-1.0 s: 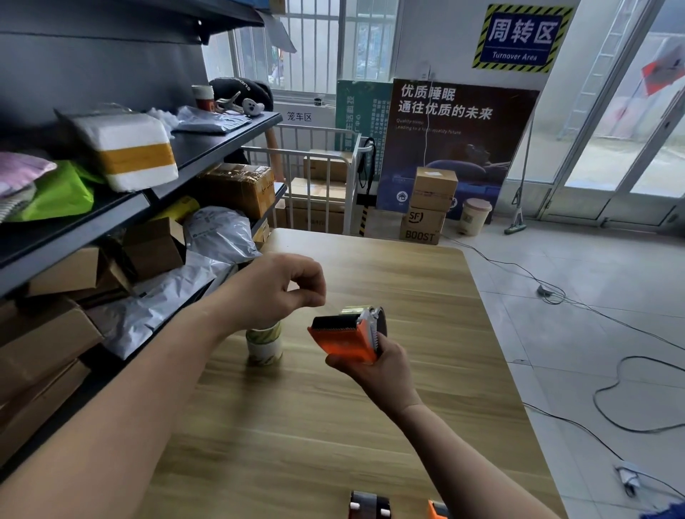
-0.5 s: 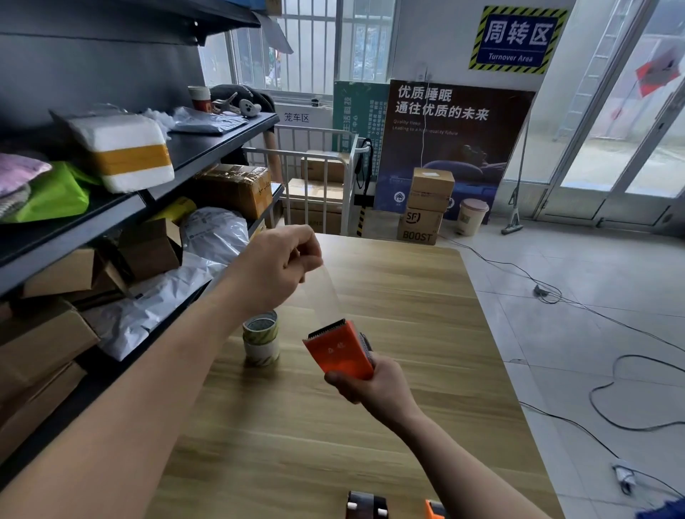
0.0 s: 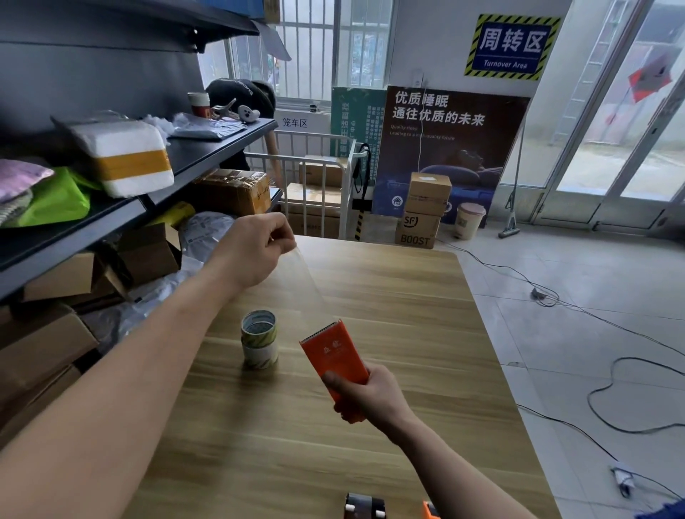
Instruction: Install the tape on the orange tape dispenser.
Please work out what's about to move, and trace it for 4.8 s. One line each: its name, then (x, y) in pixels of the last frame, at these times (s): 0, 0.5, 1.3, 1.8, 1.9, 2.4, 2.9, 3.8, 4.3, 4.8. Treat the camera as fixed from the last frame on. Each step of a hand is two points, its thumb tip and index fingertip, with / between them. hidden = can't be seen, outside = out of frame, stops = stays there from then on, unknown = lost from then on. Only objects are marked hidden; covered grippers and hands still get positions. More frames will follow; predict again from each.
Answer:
orange tape dispenser with yellow-green tape roll: (336, 366) (330, 374) (349, 375) (367, 364) (373, 362) (374, 350) (373, 357) (271, 405) (265, 474) outside
left hand: (291, 240)/(295, 241) (270, 250)/(270, 254) (301, 258)/(303, 258) (355, 314)/(359, 317) (363, 333)/(366, 334) (372, 373)/(378, 374) (354, 404)/(362, 401) (258, 446)/(252, 450) (240, 499)/(244, 488) outside
right hand: (322, 377)/(335, 384) (315, 382)/(331, 392) (330, 371)/(347, 388) (352, 355)/(360, 374) (356, 351)/(361, 369) (375, 354)/(355, 352) (376, 349)/(345, 354) (292, 389)/(250, 400) (291, 463)/(286, 464) outside

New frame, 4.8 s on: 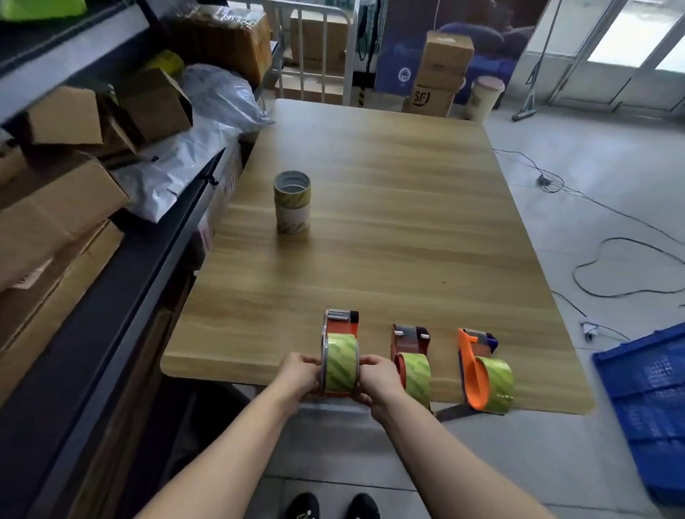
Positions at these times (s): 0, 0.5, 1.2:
left hand: (323, 377)/(332, 373) (324, 377)/(328, 377) (318, 370)/(319, 389)
right hand: (354, 376)/(345, 366) (351, 380)/(347, 372) (357, 382)/(351, 381)

